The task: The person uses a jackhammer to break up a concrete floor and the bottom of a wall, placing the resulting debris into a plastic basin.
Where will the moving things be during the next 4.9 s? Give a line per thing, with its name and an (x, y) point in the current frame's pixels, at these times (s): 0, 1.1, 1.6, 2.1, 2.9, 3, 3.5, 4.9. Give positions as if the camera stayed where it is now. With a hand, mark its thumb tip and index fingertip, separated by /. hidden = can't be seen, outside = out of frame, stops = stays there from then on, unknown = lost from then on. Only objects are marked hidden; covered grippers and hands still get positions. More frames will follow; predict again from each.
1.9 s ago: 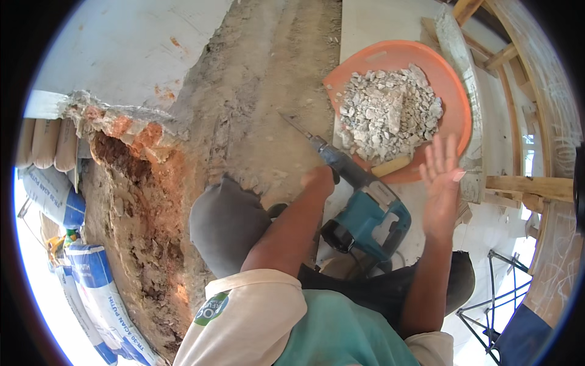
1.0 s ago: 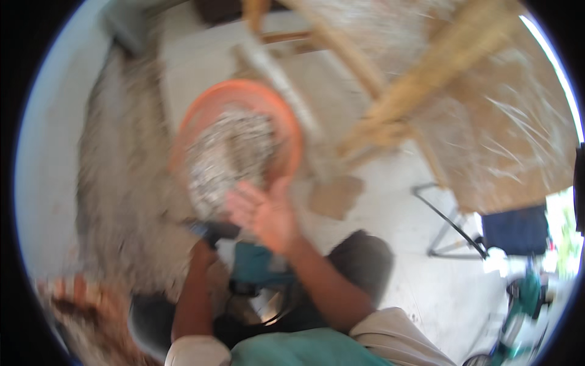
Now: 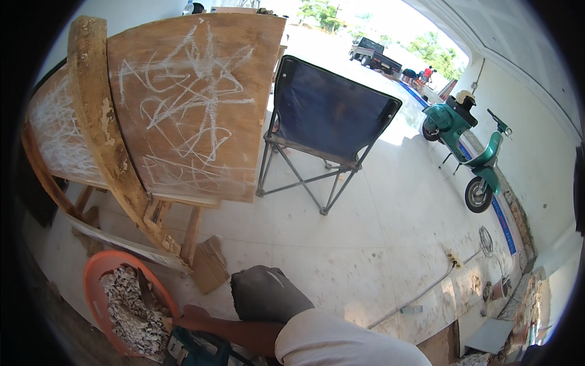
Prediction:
teal Makita jackhammer: (189, 350) (132, 359) hidden hidden hidden hidden outside outside
left hand: (181, 354)/(179, 355) (132, 365)/outside unknown
right hand: (168, 318)/(187, 322) (115, 343)/(124, 331) unknown

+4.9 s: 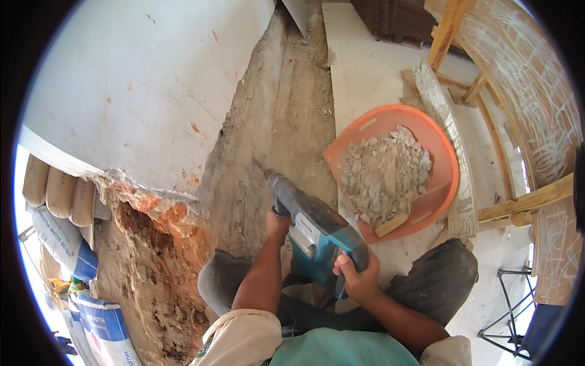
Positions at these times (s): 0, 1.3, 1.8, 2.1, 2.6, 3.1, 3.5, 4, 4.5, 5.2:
teal Makita jackhammer: (313, 232) (325, 229) (322, 234) (322, 228) (315, 231) (311, 224) (322, 221) (328, 229) stops
left hand: (291, 208)/(288, 209) (303, 209)/(295, 212) (304, 212)/(294, 213) (304, 209)/(290, 210) (296, 207)/(288, 208) (295, 205)/(289, 206) (303, 205)/(295, 207) (311, 214)/(298, 215) stops
right hand: (339, 258)/(342, 253) (357, 245)/(359, 238) (358, 256)/(357, 253) (359, 243)/(356, 242) (346, 248)/(348, 245) (338, 239)/(342, 237) (354, 228)/(353, 230) (369, 241)/(364, 239) (369, 239)/(363, 237) (373, 237)/(366, 234)

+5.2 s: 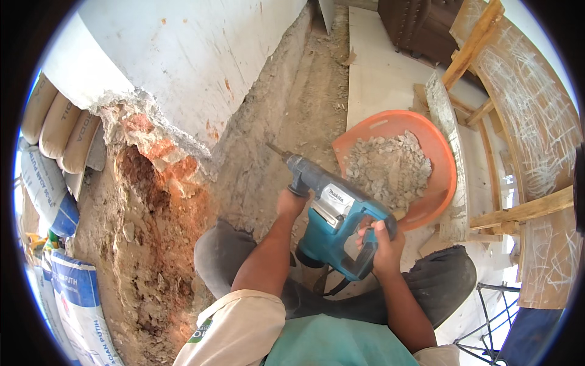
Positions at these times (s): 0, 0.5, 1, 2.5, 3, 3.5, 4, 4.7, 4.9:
teal Makita jackhammer: (333, 210) (335, 202) (331, 200) (378, 201) (367, 197) (358, 191) (367, 163) (357, 146) (354, 136)
left hand: (311, 195)/(298, 195) (309, 192)/(296, 193) (306, 191)/(294, 191) (332, 190)/(319, 187) (322, 190)/(310, 188) (317, 184)/(305, 183) (326, 167)/(317, 170) (322, 155)/(314, 161) (320, 152)/(315, 158)
right hand: (381, 220)/(371, 219) (386, 204)/(376, 209) (379, 203)/(370, 208) (446, 203)/(427, 211) (432, 196)/(415, 205) (424, 187)/(410, 196) (435, 142)/(423, 154) (426, 110)/(415, 131) (418, 96)/(411, 119)

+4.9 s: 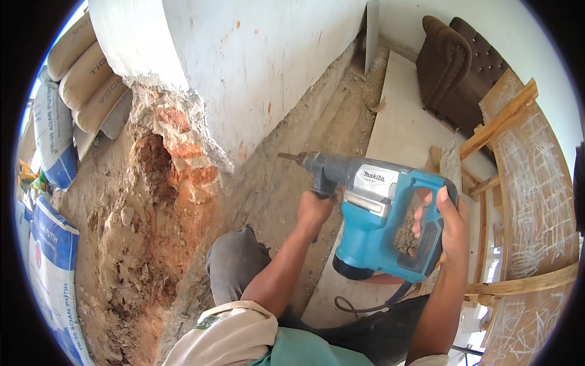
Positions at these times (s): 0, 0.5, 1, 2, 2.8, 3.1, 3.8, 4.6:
teal Makita jackhammer: (373, 197) (360, 183) (358, 184) (348, 179) (385, 228) (411, 257) (322, 205) (285, 180)
left hand: (334, 198)/(327, 201) (329, 191)/(323, 195) (327, 190)/(321, 193) (326, 189)/(318, 192) (345, 220)/(336, 219) (361, 237)/(351, 232) (319, 199)/(315, 188) (308, 185)/(306, 174)
right hand: (444, 186)/(430, 199) (431, 153)/(417, 173) (430, 151)/(417, 174) (397, 139)/(391, 160) (467, 232)/(446, 232) (511, 275)/(483, 259) (386, 13)/(392, 113) (146, 56)/(278, 77)

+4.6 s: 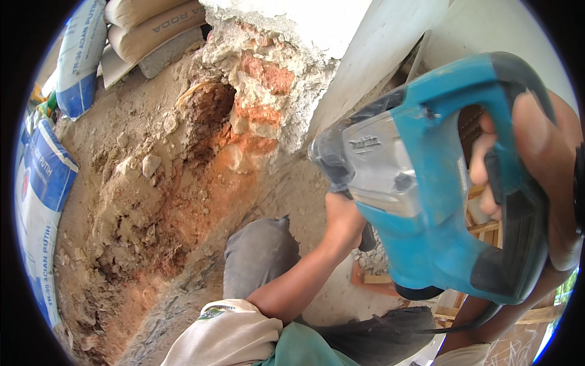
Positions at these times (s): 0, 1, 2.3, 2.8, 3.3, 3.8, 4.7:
teal Makita jackhammer: (398, 176) (426, 224) (429, 212) (432, 150) (417, 132) (416, 133) (404, 147)
left hand: (380, 184)/(373, 174) (387, 207)/(386, 200) (393, 196)/(389, 188) (394, 173)/(389, 179) (385, 164)/(382, 166) (382, 165)/(381, 169) (376, 159)/(375, 159)
right hand: (512, 94)/(479, 118) (524, 235)/(497, 219) (542, 215)/(513, 210) (537, 93)/(511, 120) (483, 66)/(475, 102) (477, 49)/(473, 85) (470, 65)/(466, 96)

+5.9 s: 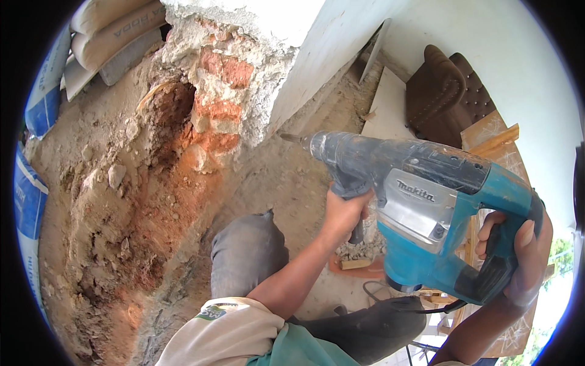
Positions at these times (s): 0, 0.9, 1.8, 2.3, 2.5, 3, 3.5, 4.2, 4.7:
teal Makita jackhammer: (416, 215) (384, 157) (375, 151) (357, 164) (378, 187) (351, 241) (329, 254) (319, 238) (318, 238)
left hand: (370, 187)/(367, 188) (346, 162)/(348, 165) (345, 155)/(346, 159) (338, 169)/(335, 168) (349, 182)/(346, 183) (328, 210)/(319, 206) (305, 223)/(296, 214) (293, 212)/(285, 203) (290, 209)/(283, 199)
right hand: (530, 210)/(504, 193) (468, 84)/(454, 113) (446, 80)/(442, 110) (411, 113)/(408, 125) (440, 158)/(430, 166) (398, 260)/(389, 260) (374, 276)/(357, 280) (359, 260)/(343, 265) (358, 259)/(341, 263)

